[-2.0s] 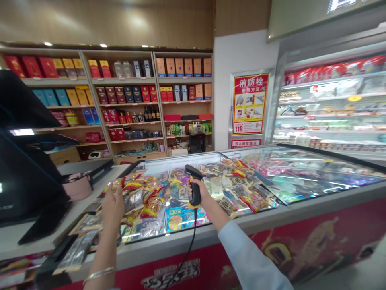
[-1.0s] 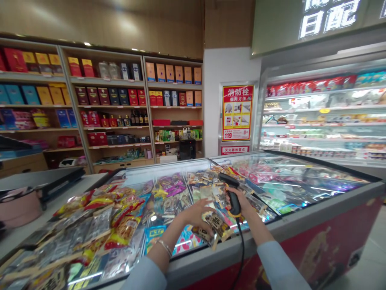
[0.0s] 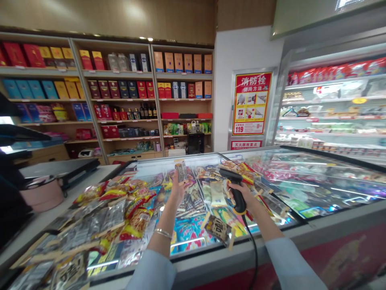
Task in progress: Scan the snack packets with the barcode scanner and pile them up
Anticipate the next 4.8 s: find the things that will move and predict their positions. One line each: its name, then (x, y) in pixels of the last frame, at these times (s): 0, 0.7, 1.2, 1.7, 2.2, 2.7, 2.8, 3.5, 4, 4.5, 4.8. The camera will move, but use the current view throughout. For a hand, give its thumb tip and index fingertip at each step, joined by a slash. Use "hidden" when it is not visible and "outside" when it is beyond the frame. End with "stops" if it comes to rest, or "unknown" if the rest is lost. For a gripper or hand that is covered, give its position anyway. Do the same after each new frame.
black and yellow barcode scanner: (235, 189) (233, 193) (233, 193) (232, 196) (231, 196) (236, 191) (235, 189) (166, 204) (166, 205) (195, 188) (242, 189)
tan-edged dark snack packet: (180, 172) (181, 171) (181, 172) (180, 171) (186, 173) (173, 173) (159, 170) (95, 191) (87, 195) hidden hidden
left hand: (176, 170)/(190, 171) (177, 170)/(190, 172) (177, 171)/(191, 172) (176, 171)/(187, 171) (181, 170)/(191, 171) (166, 171)/(182, 168) (150, 170)/(169, 166) (101, 190)/(101, 194) (99, 190)/(101, 194) (141, 180)/(137, 174) (195, 200)/(193, 186)
right hand: (229, 184)/(229, 188) (226, 189)/(228, 193) (227, 189)/(228, 192) (225, 192)/(226, 195) (223, 194)/(224, 196) (229, 188)/(229, 192) (228, 186)/(227, 190) (162, 200)/(163, 202) (162, 201)/(163, 203) (192, 185)/(192, 186) (237, 185)/(236, 186)

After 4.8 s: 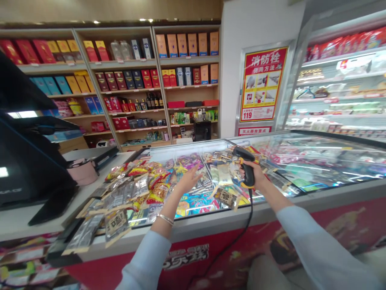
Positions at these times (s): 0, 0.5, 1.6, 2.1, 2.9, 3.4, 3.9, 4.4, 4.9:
black and yellow barcode scanner: (247, 165) (257, 167) (232, 168) (229, 171) (233, 169) (230, 165) (177, 177) stops
tan-edged snack packet with black lettering: (226, 197) (226, 195) (189, 160) (188, 158) (190, 159) (170, 160) (112, 184) (125, 181) (119, 183)
left hand: (204, 175)/(202, 165) (228, 209)/(233, 191) (188, 155)/(192, 154) (185, 154)/(188, 152) (189, 155)/(192, 155) (175, 157)/(174, 153) (127, 180)/(121, 175) (137, 177)/(132, 172) (125, 178)/(126, 173)
right hand: (242, 162)/(241, 164) (253, 162)/(251, 164) (226, 166)/(227, 168) (224, 170)/(224, 172) (228, 166)/(228, 168) (225, 162)/(225, 163) (174, 174)/(175, 178) stops

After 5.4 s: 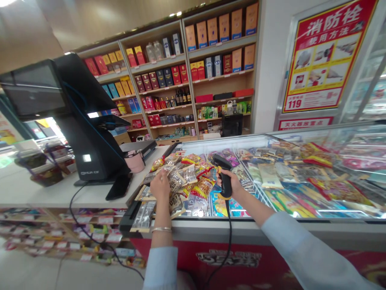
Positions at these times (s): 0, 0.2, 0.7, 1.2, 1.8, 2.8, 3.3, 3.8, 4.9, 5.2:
black and yellow barcode scanner: (224, 174) (224, 174) (225, 174) (225, 173) (224, 174) (368, 166) outside outside (322, 169) (298, 173)
small silver and tan snack packet: hidden hidden hidden hidden hidden hidden (314, 169) (307, 171) (230, 148) (219, 151)
left hand: (163, 170)/(166, 171) (158, 170)/(164, 171) (151, 171)/(161, 169) (161, 173)/(165, 171) (157, 175)/(162, 174) (249, 153)/(247, 153) (309, 164)/(305, 156) (307, 178)/(299, 165) (233, 150)/(228, 150) (222, 153)/(218, 152)
right hand: (220, 171)/(220, 173) (220, 171)/(220, 173) (221, 170)/(221, 172) (221, 170)/(222, 172) (221, 170)/(220, 173) (359, 161)/(351, 162) outside outside (314, 164)/(311, 168) (288, 172)/(292, 176)

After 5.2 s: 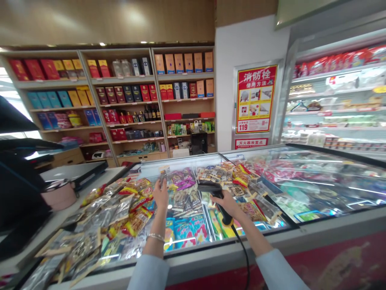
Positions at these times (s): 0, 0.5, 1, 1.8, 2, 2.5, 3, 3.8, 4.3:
black and yellow barcode scanner: (217, 198) (214, 199) (218, 196) (167, 201) (168, 203) (168, 203) (176, 197) (270, 189) (288, 199)
small silver and tan snack packet: (162, 177) (164, 177) (159, 177) (96, 197) (101, 200) hidden hidden hidden hidden
left hand: (165, 179)/(164, 177) (166, 179)/(165, 177) (161, 178)/(162, 176) (101, 198)/(101, 193) (107, 200)/(106, 196) (108, 198)/(106, 194) (111, 189)/(112, 186) (215, 178)/(215, 171) (234, 191)/(235, 182)
right hand: (211, 197)/(214, 201) (208, 200)/(211, 202) (209, 194)/(213, 197) (163, 196)/(163, 198) (163, 199)/(163, 200) (164, 200)/(163, 202) (173, 192)/(173, 195) (263, 183)/(261, 183) (281, 192)/(280, 192)

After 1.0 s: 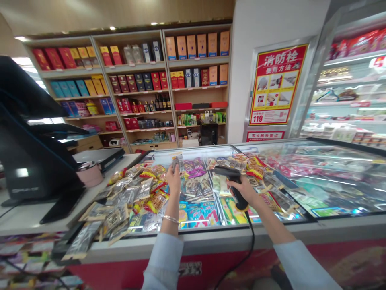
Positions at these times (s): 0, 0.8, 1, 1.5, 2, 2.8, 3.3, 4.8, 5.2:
black and yellow barcode scanner: (234, 184) (184, 186) (184, 188) (184, 188) (192, 183) (290, 181) (308, 192) stops
small silver and tan snack packet: (175, 164) (120, 178) (125, 181) hidden hidden hidden hidden hidden hidden
left hand: (177, 165)/(178, 163) (125, 179)/(124, 175) (130, 181)/(129, 178) (130, 180)/(128, 177) (133, 172)/(134, 170) (231, 168)/(231, 162) (248, 182)/(250, 174) (254, 191)/(250, 178) (251, 188)/(248, 176)
right hand: (226, 182)/(229, 186) (180, 181)/(180, 183) (179, 184)/(180, 185) (180, 185)/(180, 187) (189, 178)/(189, 181) (283, 176)/(280, 176) (301, 186)/(299, 186) stops

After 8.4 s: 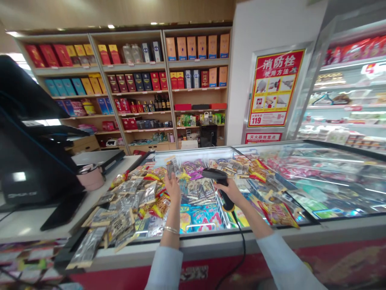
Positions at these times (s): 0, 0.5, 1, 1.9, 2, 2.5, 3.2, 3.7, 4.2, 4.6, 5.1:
black and yellow barcode scanner: (221, 186) (201, 183) (186, 196) (186, 199) (186, 198) (186, 199) (199, 190) (289, 182) (315, 199) (308, 198) (311, 195)
small silver and tan snack packet: (170, 169) (123, 178) (95, 213) hidden hidden hidden hidden hidden hidden hidden hidden
red and yellow snack bag: (279, 214) (279, 214) (279, 214) (279, 214) (279, 214) (279, 214) (279, 214) (279, 214) (279, 214) (283, 213) (256, 199)
left hand: (173, 173)/(168, 169) (125, 179)/(120, 174) (107, 208)/(102, 206) (121, 212)/(109, 207) (125, 209)/(112, 205) (114, 211)/(105, 208) (119, 201)/(113, 196) (226, 176)/(219, 167) (281, 204)/(267, 186) (289, 229)/(276, 198) (260, 209)/(248, 187)
right hand: (213, 185)/(216, 189) (196, 179)/(196, 182) (182, 193)/(182, 195) (182, 195)/(182, 197) (183, 195)/(182, 198) (182, 195)/(183, 198) (195, 186)/(195, 187) (282, 178)/(281, 179) (307, 192)/(305, 192) (300, 192)/(299, 193) (302, 188)/(303, 188)

